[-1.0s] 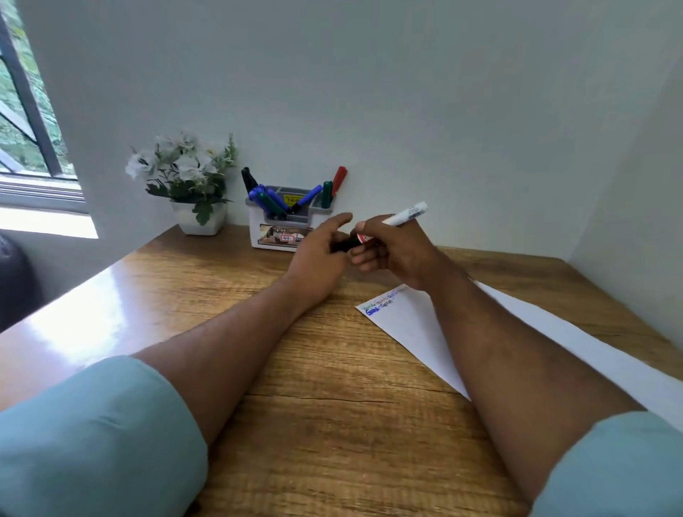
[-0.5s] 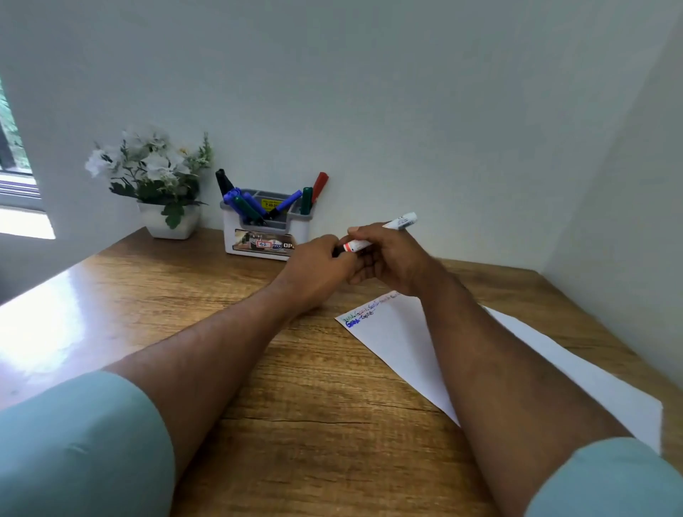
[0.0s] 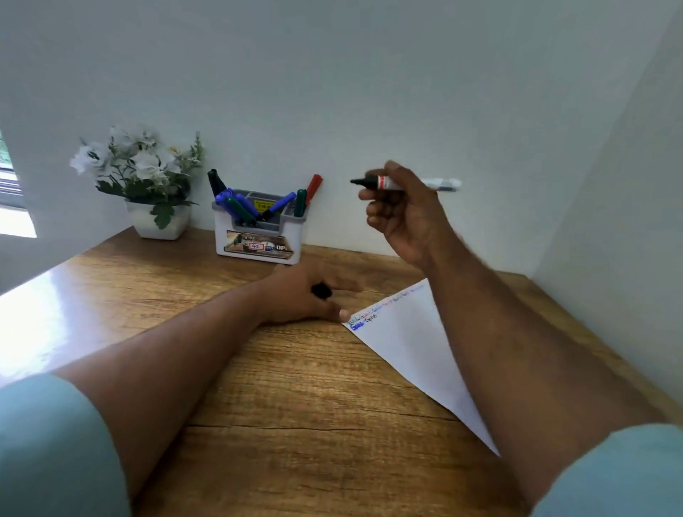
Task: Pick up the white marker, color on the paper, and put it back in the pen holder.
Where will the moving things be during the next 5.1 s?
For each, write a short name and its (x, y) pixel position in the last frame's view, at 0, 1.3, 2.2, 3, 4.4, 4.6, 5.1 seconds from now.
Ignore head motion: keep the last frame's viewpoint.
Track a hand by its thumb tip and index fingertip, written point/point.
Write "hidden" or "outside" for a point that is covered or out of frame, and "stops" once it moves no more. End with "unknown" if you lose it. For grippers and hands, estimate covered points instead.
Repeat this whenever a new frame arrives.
white marker: (410, 184) (394, 293) (394, 292) (398, 288) (413, 277) (404, 272) (378, 279)
left hand: (354, 311)/(354, 304) (348, 313)/(363, 306) (350, 314)/(361, 310) (351, 316)/(361, 310) (343, 309)/(362, 300) (343, 292)/(350, 285) (350, 297)/(349, 297)
right hand: (382, 167)/(366, 177) (352, 312)/(352, 319) (356, 312)/(358, 320) (362, 304)/(364, 314) (373, 284)/(389, 283) (373, 277)/(376, 277) (357, 289)/(365, 279)

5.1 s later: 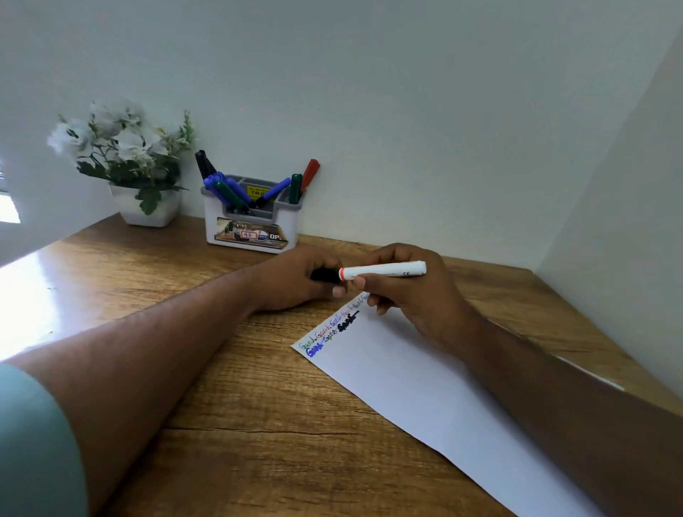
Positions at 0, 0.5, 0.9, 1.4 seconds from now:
white marker: (376, 271) (357, 245) (327, 212) (204, 87)
black marker cap: (324, 275) (314, 262) (279, 229) (171, 52)
left hand: (346, 289)/(345, 290) (333, 273)/(339, 262) (297, 228)/(296, 220) (200, 62)/(182, 51)
right hand: (354, 281)/(362, 270) (328, 255)/(338, 254) (307, 204)/(310, 221) (263, 240)/(269, 254)

